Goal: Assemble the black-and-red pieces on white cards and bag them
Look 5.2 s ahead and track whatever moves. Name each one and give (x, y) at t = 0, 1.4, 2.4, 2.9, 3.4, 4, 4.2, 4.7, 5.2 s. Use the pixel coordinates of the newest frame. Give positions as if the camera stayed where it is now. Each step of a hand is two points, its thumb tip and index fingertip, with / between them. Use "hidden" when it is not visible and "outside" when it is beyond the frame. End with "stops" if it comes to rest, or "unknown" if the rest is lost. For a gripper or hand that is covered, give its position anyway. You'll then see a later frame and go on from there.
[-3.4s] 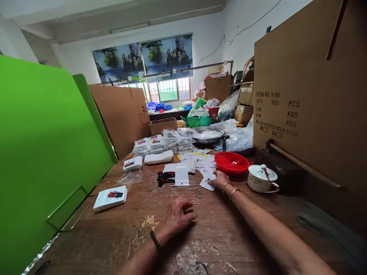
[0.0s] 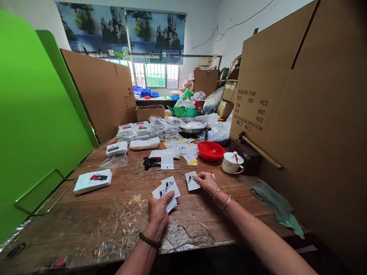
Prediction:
white printed card: (192, 180) (183, 181) (178, 181) (178, 181) (178, 181) (182, 184) (184, 186) (195, 176) (196, 180)
left hand: (176, 192)/(169, 187) (174, 195)/(169, 190) (182, 198)/(177, 191) (179, 197)/(175, 192) (179, 198)/(174, 190) (180, 201)/(176, 193) (177, 198)/(173, 190) (176, 193)/(173, 189) (177, 194)/(174, 189)
right hand: (194, 179)/(196, 182) (186, 176)/(191, 177) (183, 182)/(179, 179) (188, 174)/(187, 174) (272, 198)/(268, 201) (181, 186)/(187, 192) (180, 187)/(182, 190) (200, 176)/(199, 179) (199, 178)/(198, 173)

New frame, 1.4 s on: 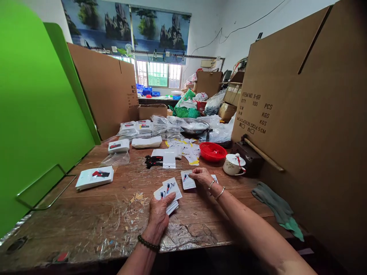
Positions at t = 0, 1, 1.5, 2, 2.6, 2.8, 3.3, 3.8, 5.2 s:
white printed card: (188, 180) (184, 179) (184, 179) (184, 179) (187, 182) (189, 185) (198, 176) (199, 179) (199, 179)
left hand: (178, 194)/(172, 189) (186, 196)/(180, 190) (183, 195)/(178, 191) (183, 196)/(178, 189) (184, 199)/(179, 191) (181, 196)/(177, 189) (180, 192)/(176, 187) (181, 192)/(177, 188) (172, 192)/(168, 187)
right hand: (189, 175)/(193, 176) (186, 181)/(183, 178) (192, 174)/(190, 173) (273, 200)/(269, 203) (185, 185)/(191, 191) (184, 186)/(185, 189) (202, 176)/(201, 179) (201, 178)/(200, 173) (174, 184)/(179, 187)

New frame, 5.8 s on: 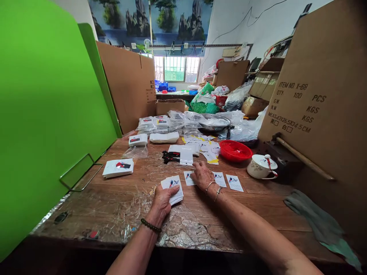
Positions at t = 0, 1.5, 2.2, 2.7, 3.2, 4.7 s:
stack of white printed cards: (173, 189) (158, 190) (160, 194) (181, 197) (201, 205) (184, 203)
white printed card: hidden (185, 177) (175, 177) stops
white printed card: hidden hidden (176, 186) (231, 199) (244, 204) (247, 209)
left hand: (182, 187)/(175, 182) (169, 186)/(162, 181) (173, 190)/(167, 184) (194, 194)/(186, 184) (217, 206)/(208, 196) (198, 203)/(190, 194)
right hand: (193, 174)/(191, 168) (188, 174)/(191, 178) (177, 182)/(181, 186) (233, 194)/(239, 197) (240, 196)/(242, 194) (211, 193)/(214, 194)

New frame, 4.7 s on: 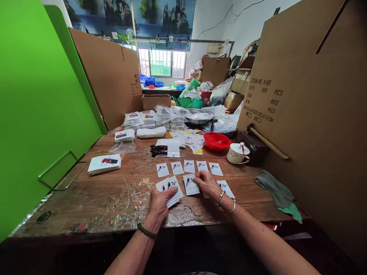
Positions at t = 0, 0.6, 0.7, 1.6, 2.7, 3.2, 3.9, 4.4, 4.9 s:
stack of white printed cards: (170, 190) (168, 193) (164, 193) (156, 195) (151, 195) (152, 195) (135, 194) (132, 197) (135, 199)
white printed card: hidden (183, 186) (183, 185) hidden hidden hidden (179, 195) stops
white printed card: hidden hidden hidden (170, 189) (167, 186) (168, 189) (172, 184) (164, 186) (161, 188)
left hand: (182, 188)/(175, 182) (180, 190)/(176, 185) (175, 188)/(170, 187) (168, 190)/(164, 184) (160, 188)/(159, 183) (162, 189)/(159, 183) (146, 186)/(141, 183) (143, 190)/(140, 186) (146, 192)/(143, 188)
right hand: (195, 180)/(197, 181) (185, 181)/(189, 186) (185, 180)/(190, 185) (170, 183)/(175, 188) (165, 183)/(170, 188) (164, 185)/(168, 191) (171, 178)/(174, 184) (161, 183)/(168, 186) (155, 184)/(164, 188)

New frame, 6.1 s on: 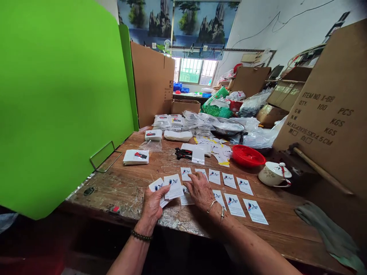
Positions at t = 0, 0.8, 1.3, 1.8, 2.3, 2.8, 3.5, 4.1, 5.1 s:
stack of white printed cards: (162, 190) (208, 166) (225, 157) stops
bunch of black-and-red pieces: (183, 154) (183, 154) (185, 152) (187, 153) (182, 153) (180, 155) (181, 155) (177, 156) (169, 159)
black-and-red piece: hidden hidden hidden hidden hidden (183, 152) (198, 172) stops
black-and-red piece: hidden hidden hidden hidden hidden hidden hidden (180, 150) (187, 171)
left hand: (172, 187)/(167, 183) (196, 160)/(194, 159) (186, 156)/(187, 152) (190, 157)/(189, 152) (183, 158)/(182, 151) (179, 158)/(179, 156) (178, 157)/(179, 156) (175, 158)/(176, 157) (171, 160)/(171, 159)

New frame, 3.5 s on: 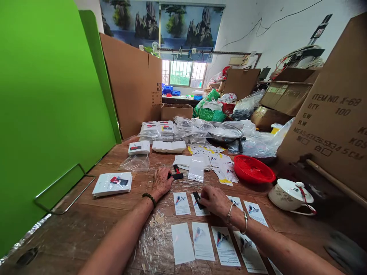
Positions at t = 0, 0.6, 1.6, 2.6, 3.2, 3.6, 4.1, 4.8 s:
bunch of black-and-red pieces: (175, 174) (169, 176) (159, 184) (161, 184) (157, 190) (158, 192) (144, 191) (169, 221)
black-and-red piece: hidden (173, 168) (183, 203) stops
black-and-red piece: hidden hidden (167, 179) hidden hidden (218, 207) stops
black-and-red piece: hidden hidden hidden hidden (180, 200) (181, 246) (181, 239) hidden
black-and-red piece: hidden hidden (165, 192) (165, 192) (165, 192) (165, 194) (195, 203) hidden
left hand: (171, 177)/(172, 177) (167, 180)/(168, 178) (162, 185)/(162, 184) (164, 184)/(164, 183) (162, 194)/(161, 187) (159, 196)/(160, 195) (158, 176)/(155, 179) unknown
right hand: (202, 198)/(202, 198) (174, 172)/(175, 169) (171, 175)/(173, 176) (210, 204)/(206, 204) (185, 197)/(182, 200) (181, 236)/(176, 235) (199, 205)/(194, 206) (188, 265)/(185, 261)

